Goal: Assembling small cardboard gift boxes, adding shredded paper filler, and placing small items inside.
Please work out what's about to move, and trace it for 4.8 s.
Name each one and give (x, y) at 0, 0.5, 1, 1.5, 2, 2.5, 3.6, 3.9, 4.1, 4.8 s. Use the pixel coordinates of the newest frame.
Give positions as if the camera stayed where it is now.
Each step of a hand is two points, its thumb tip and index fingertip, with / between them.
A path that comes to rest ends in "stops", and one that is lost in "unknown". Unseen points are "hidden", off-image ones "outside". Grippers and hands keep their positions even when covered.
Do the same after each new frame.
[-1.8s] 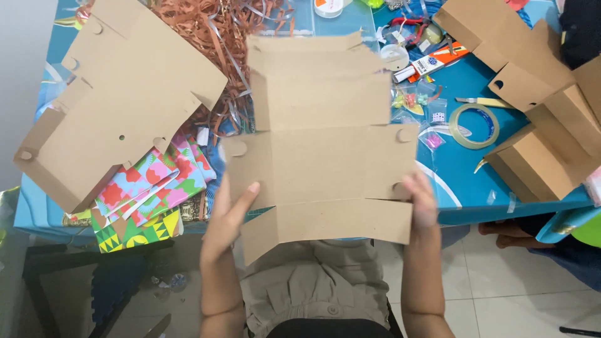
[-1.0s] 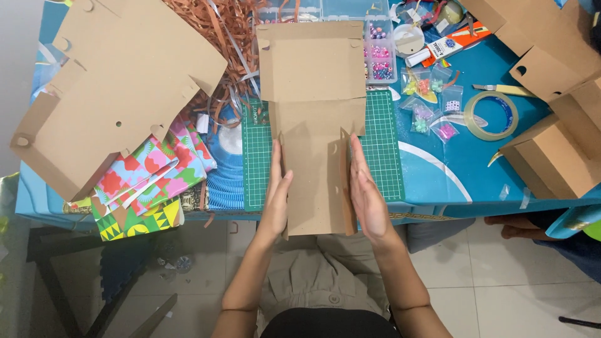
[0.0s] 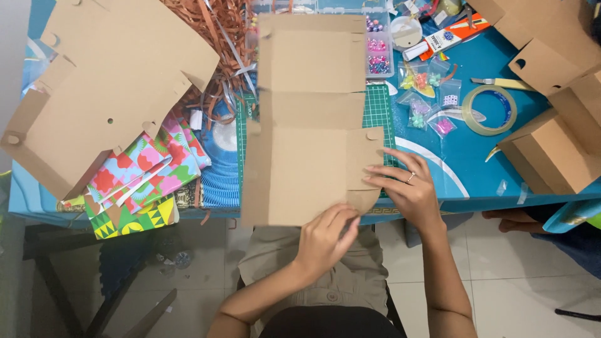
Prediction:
small brown cardboard gift box with hinged lid: (312, 122) (321, 111) (345, 103) (346, 102) (348, 104) (346, 102) (344, 99) (344, 99) (344, 103) (344, 105)
left hand: (359, 223)/(358, 213) (340, 185)/(335, 189) (361, 168)/(357, 175) (361, 168)/(356, 179) (363, 167)/(357, 177) (362, 169)/(356, 180) (356, 166)/(348, 180) (356, 181)/(354, 169) (345, 193)/(351, 165) (345, 193)/(355, 170)
right hand: (376, 174)/(364, 182) (369, 182)/(364, 185) (367, 179)/(362, 184) (367, 174)/(360, 178) (368, 174)/(362, 177) (368, 177)/(365, 182) (360, 180)/(358, 185) (360, 177)/(360, 183) (355, 181)/(355, 187) (355, 180)/(354, 187)

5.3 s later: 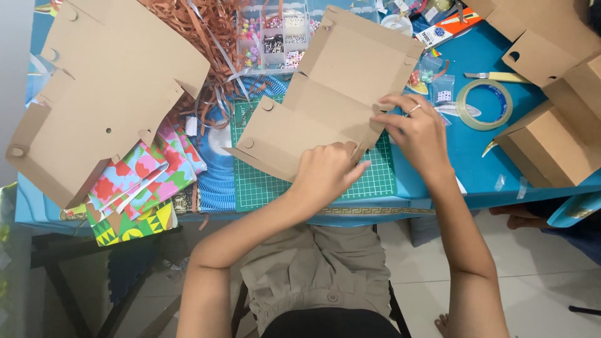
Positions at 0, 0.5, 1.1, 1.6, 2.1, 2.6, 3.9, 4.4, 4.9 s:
small brown cardboard gift box with hinged lid: (333, 103) (329, 108) (314, 122) (313, 135) (314, 136) (312, 134) (308, 152) (289, 145) (270, 160)
left hand: (363, 165)/(353, 156) (374, 167)/(360, 164) (347, 142)/(347, 141) (341, 164)/(342, 163) (345, 169)/(350, 163) (348, 168)/(351, 163) (225, 139)/(230, 144) (227, 152)/(217, 138) (233, 217)/(190, 240)
right hand: (388, 119)/(379, 118) (377, 120)/(373, 122) (365, 155)/(354, 155) (357, 165)/(358, 172) (355, 169)/(358, 176) (357, 162)/(355, 167) (388, 197)/(366, 203) (343, 224)/(330, 223) (361, 191)/(346, 192)

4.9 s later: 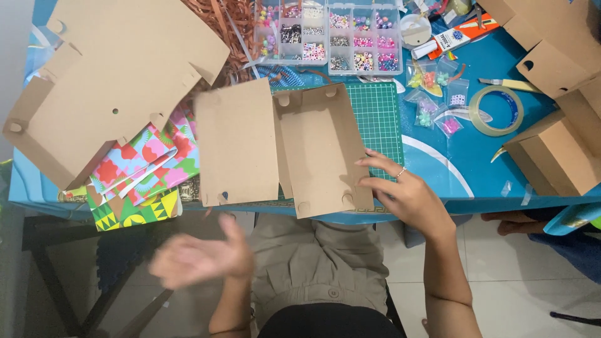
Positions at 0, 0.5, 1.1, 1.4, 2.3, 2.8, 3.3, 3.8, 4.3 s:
small brown cardboard gift box with hinged lid: (282, 148) (280, 145) (282, 142) (278, 140) (273, 138) (268, 145) (277, 137) (277, 142) (275, 144)
left hand: (243, 204)/(200, 224) (334, 212)/(338, 203) (343, 218)/(342, 210) (327, 183)/(334, 175) (325, 177)/(344, 167) (325, 180)/(344, 177) (313, 204)/(318, 172) (300, 194)/(299, 190) (282, 192)/(283, 194)
right hand: (372, 185)/(358, 184) (370, 187)/(364, 188) (344, 177)/(342, 168) (341, 208)/(344, 194) (347, 178)/(345, 190) (342, 176)/(341, 187) (353, 158)/(350, 159) (320, 179)/(318, 190) (332, 179)/(334, 193)

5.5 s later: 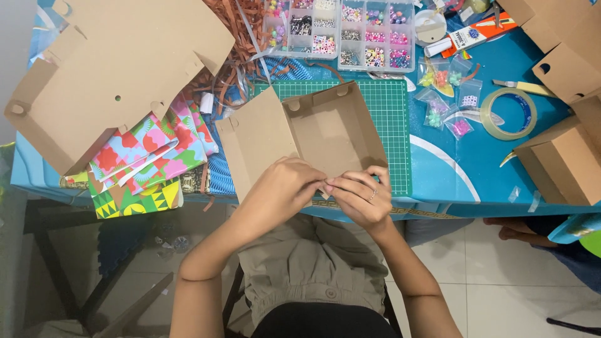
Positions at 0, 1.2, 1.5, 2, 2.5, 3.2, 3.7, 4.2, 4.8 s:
small brown cardboard gift box with hinged lid: (297, 143) (299, 138) (298, 139) (298, 140) (297, 144) (299, 147) (303, 152) (321, 160) (321, 162)
left hand: (323, 185)/(327, 183) (312, 184)/(310, 181) (315, 181)/(311, 180) (316, 189)/(311, 187) (326, 208)/(317, 189) (311, 203)/(312, 192) (314, 208)/(309, 198) (306, 206)/(307, 196) (307, 201)/(302, 199)
right hand: (328, 180)/(328, 192) (328, 177)/(325, 189) (330, 178)/(326, 190) (327, 194)/(326, 177) (327, 194)/(325, 187) (331, 196)/(326, 189) (329, 202)/(324, 199) (322, 188)/(319, 190) (313, 200)/(318, 202)

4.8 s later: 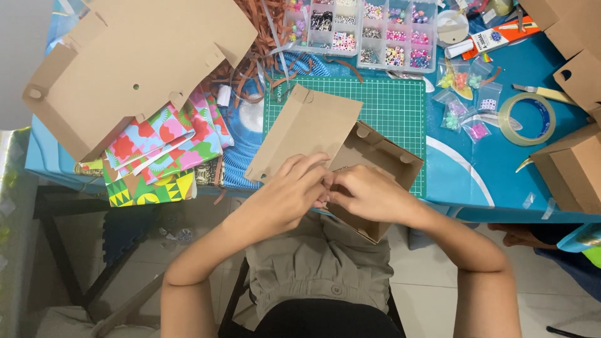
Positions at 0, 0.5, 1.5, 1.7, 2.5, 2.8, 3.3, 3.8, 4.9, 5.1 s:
small brown cardboard gift box with hinged lid: (336, 160) (342, 151) (350, 124) (347, 125) (361, 108) (356, 106) (328, 120) (320, 124) (328, 126) (326, 126)
left hand: (321, 199)/(315, 196) (322, 203)/(324, 200) (291, 119)/(279, 100) (287, 110)/(270, 79) (355, 65)/(369, 43) (424, 51)/(462, 30) (390, 88)/(385, 88) (394, 92)/(392, 85) (400, 75)/(407, 72) (400, 71)/(407, 67)
right hand: (327, 198)/(331, 200) (344, 173)/(351, 177) (425, 93)/(432, 81) (415, 98)/(418, 110) (447, 51)/(451, 41) (430, 56)/(432, 52) (405, 70)/(408, 68) (394, 81)/(397, 80) (391, 81)/(391, 83) (397, 77)/(392, 78)

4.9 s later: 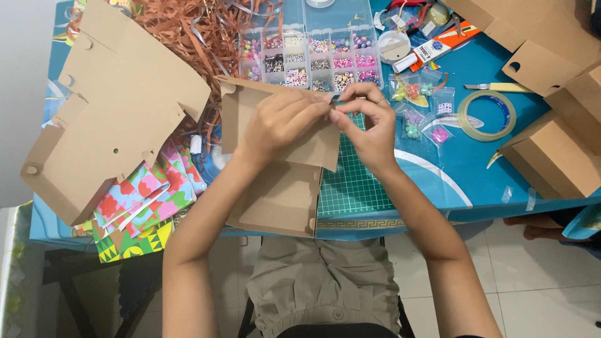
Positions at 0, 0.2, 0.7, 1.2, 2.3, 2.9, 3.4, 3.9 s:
small brown cardboard gift box with hinged lid: (279, 161) (277, 162) (277, 163) (282, 170) (294, 157) (293, 164) (300, 167) (306, 168)
left hand: (329, 108)/(334, 104) (327, 104)/(333, 99) (336, 105)/(339, 95) (335, 113)/(337, 84) (239, 140)/(219, 142) (232, 141)/(215, 134) (233, 138)/(223, 129) (255, 164)/(238, 155)
right hand: (331, 111)/(333, 112) (336, 106)/(334, 108) (342, 103)/(344, 104) (330, 110)/(331, 89) (265, 93)/(264, 108) (256, 123)/(250, 143) (258, 155)/(270, 164) (269, 167)/(283, 162)

